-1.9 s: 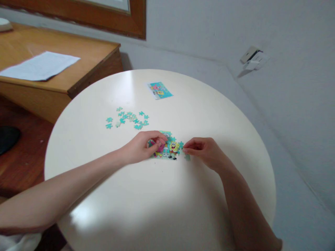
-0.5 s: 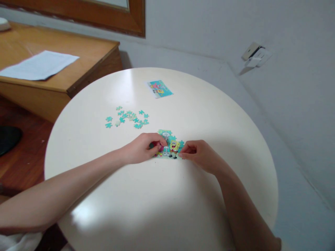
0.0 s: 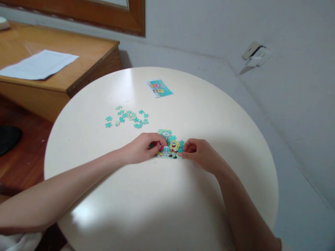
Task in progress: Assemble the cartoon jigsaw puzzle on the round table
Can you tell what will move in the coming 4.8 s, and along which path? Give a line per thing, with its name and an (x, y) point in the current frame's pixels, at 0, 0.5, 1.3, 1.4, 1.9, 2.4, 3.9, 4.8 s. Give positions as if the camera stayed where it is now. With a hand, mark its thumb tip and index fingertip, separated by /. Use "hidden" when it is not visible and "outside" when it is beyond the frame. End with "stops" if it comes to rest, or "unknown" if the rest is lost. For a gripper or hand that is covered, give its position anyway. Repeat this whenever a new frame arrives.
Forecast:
right hand: (180, 154)/(186, 154) (181, 146)/(191, 148) (190, 153)/(201, 153) (191, 155)/(201, 154) (193, 156)/(201, 156) (194, 155)/(201, 155) (200, 130)/(215, 142) (211, 126)/(212, 133)

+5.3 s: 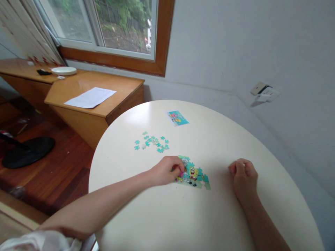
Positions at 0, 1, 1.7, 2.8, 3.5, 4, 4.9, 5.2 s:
left hand: (175, 171)/(183, 176) (176, 171)/(183, 177) (176, 171)/(184, 177) (176, 171)/(184, 177) (175, 171)/(184, 177) (175, 171)/(184, 177) (157, 141)/(164, 142) (150, 136)/(151, 135)
right hand: (236, 157)/(236, 164) (229, 156)/(236, 162) (224, 160)/(235, 169) (225, 159)/(233, 169) (223, 159)/(234, 170) (222, 159)/(236, 173) (222, 158)/(237, 174) (224, 158)/(240, 173)

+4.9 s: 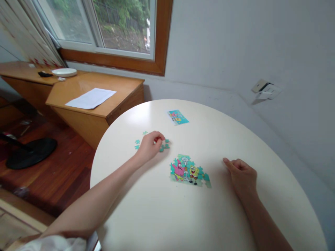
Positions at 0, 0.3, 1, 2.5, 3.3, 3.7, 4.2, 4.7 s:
pale green and teal puzzle piece: (154, 139) (154, 139) (154, 139) (156, 139) (154, 128) (155, 128) stops
left hand: (157, 140)/(164, 142) (151, 136)/(152, 134) (153, 143)/(154, 138) (152, 141)/(157, 140) (153, 130)/(154, 126) (155, 129)/(154, 126) stops
right hand: (223, 157)/(238, 172) (225, 157)/(241, 172) (224, 157)/(234, 169) (223, 157)/(232, 168) stops

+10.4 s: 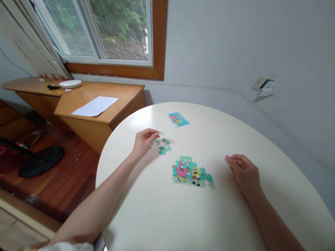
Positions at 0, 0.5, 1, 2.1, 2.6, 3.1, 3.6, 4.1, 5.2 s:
pale green and teal puzzle piece: (161, 134) (162, 135) (165, 138) (190, 168) (190, 170) (190, 172) (201, 163) (210, 162) (209, 176)
left hand: (160, 134)/(159, 134) (161, 134)/(159, 135) (165, 138)/(163, 139) (186, 169)/(187, 171) (189, 171)/(187, 170) (189, 173)/(186, 170) (187, 168)/(186, 169) (184, 168)/(184, 170) (183, 177)/(190, 165)
right hand: (225, 156)/(231, 160) (225, 156)/(231, 160) (226, 156)/(230, 159) (196, 173)/(189, 165) (194, 175)/(186, 165) (193, 175)/(190, 173) (203, 167)/(198, 161) (210, 163)/(207, 159) (207, 176)/(208, 176)

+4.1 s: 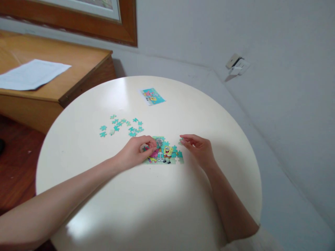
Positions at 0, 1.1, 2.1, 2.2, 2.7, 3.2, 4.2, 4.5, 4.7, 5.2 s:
pale green and teal puzzle piece: (181, 139) (179, 153) (177, 159) stops
left hand: (154, 149)/(155, 150) (154, 158)/(161, 145) (155, 159)/(162, 143) (155, 158)/(163, 143) (155, 158)/(162, 143) (155, 158)/(163, 143) (155, 158)/(162, 143) (155, 159)/(163, 143) (155, 158)/(163, 143) (156, 151)/(161, 142)
right hand: (181, 141)/(179, 137) (176, 154)/(179, 153) (176, 160)/(180, 160) (176, 160)/(180, 161) (176, 160)/(179, 160) (175, 160)/(178, 159) (176, 152)/(182, 152) (184, 140)/(187, 142) (185, 141)/(189, 143) (189, 142)/(196, 145)

